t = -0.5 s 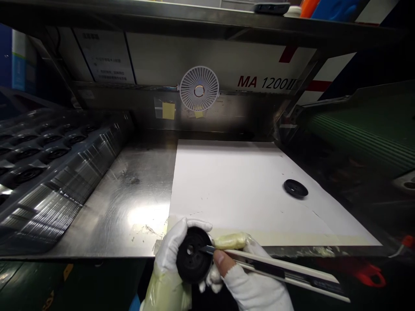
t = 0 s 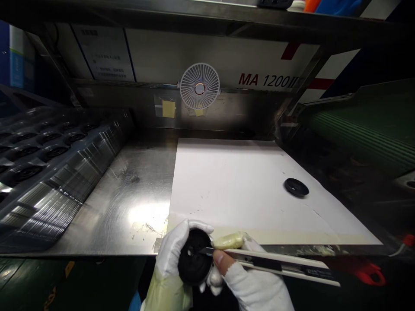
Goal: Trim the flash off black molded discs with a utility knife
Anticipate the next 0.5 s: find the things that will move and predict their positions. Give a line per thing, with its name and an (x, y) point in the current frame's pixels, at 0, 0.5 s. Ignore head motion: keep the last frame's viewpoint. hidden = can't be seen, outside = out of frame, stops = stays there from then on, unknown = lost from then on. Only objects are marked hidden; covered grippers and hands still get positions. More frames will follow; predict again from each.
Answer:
white utility knife: (270, 263) (264, 256)

